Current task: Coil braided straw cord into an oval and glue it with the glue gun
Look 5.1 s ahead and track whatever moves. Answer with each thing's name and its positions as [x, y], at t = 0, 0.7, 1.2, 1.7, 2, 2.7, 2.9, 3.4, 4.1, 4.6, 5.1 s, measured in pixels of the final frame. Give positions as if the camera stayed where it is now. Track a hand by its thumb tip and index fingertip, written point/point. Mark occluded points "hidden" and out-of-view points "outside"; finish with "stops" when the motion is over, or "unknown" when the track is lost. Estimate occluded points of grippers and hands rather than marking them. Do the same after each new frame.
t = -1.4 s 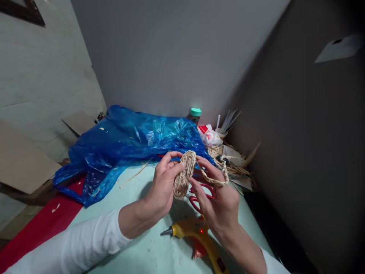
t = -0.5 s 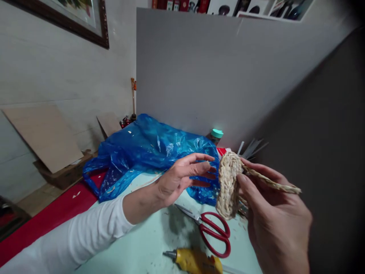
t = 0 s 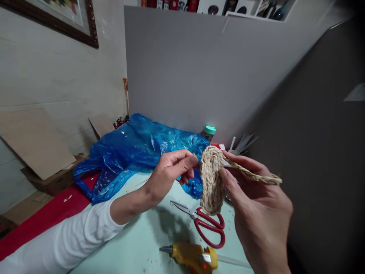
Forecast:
oval coil of braided straw cord: [212, 180] [211, 185] [215, 209] [214, 216] [211, 214] [212, 216] [216, 210] [212, 209] [211, 212] [216, 210] [192, 206]
left hand: [200, 155]/[196, 170] [201, 153]/[204, 158] [216, 189]/[214, 179] [217, 196]/[214, 188] [211, 191]/[209, 184] [212, 197]/[208, 184] [213, 190]/[209, 183] [210, 196]/[206, 207] [213, 191]/[213, 185] [215, 193]/[212, 184] [197, 203]/[197, 210]
right hand: [220, 167]/[229, 156] [219, 173]/[221, 162] [220, 209]/[229, 197] [215, 223]/[227, 207] [216, 206]/[217, 196] [217, 204]/[217, 192] [219, 204]/[223, 190] [216, 207]/[221, 191] [214, 206]/[218, 193] [220, 203]/[223, 192] [199, 222]/[196, 206]

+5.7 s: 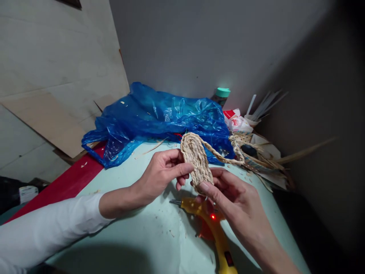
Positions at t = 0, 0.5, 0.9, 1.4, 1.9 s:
oval coil of braided straw cord: [197, 162] [195, 170] [183, 184] [190, 193] [193, 232]
left hand: [199, 164]/[192, 169] [188, 165]/[191, 149] [177, 171]/[178, 166] [180, 176]/[176, 168] [187, 202]/[188, 194]
right hand: [200, 180]/[199, 180] [202, 182]/[200, 188] [195, 189]/[190, 190] [214, 179]/[210, 175] [205, 172]/[204, 184]

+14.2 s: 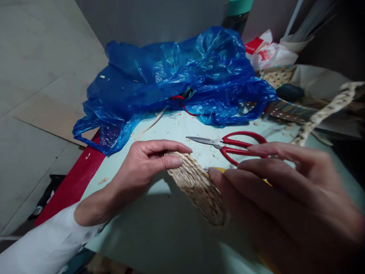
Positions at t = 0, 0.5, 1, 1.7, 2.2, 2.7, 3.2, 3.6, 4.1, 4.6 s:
oval coil of braided straw cord: [198, 188] [196, 188] [193, 182] [204, 163] hidden hidden hidden hidden hidden hidden
left hand: [186, 159]/[188, 152] [188, 160]/[187, 156] [189, 158]/[187, 154] [139, 100]/[165, 75] unknown
right hand: [229, 177]/[224, 182] [225, 181]/[216, 194] [218, 207]/[216, 203] [228, 183]/[230, 153] unknown

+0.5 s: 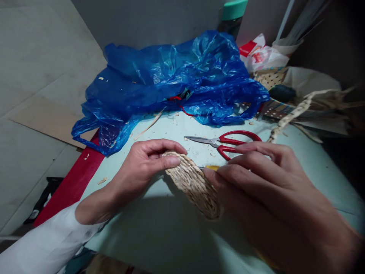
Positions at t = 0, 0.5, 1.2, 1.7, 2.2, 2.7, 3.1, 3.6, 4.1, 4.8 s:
oval coil of braided straw cord: [193, 185] [190, 179] [200, 160] hidden hidden hidden hidden hidden hidden hidden
left hand: [186, 159]/[184, 154] [186, 156]/[185, 153] [138, 100]/[162, 77] unknown
right hand: [220, 177]/[212, 189] [214, 202]/[212, 198] [222, 178]/[223, 149] unknown

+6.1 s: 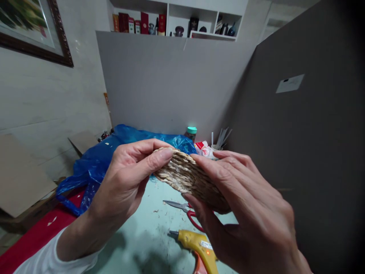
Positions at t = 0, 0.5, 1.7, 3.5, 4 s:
oval coil of braided straw cord: [191, 178] [198, 172] [191, 175] [199, 188] [192, 182]
left hand: [180, 151]/[184, 155] [156, 127]/[173, 137] [150, 125]/[174, 138] [168, 143]/[174, 125] [177, 152]/[181, 161]
right hand: [194, 185]/[198, 161] [197, 180]/[206, 155] [197, 179]/[196, 158] [201, 188]/[200, 165] [193, 186]/[195, 163]

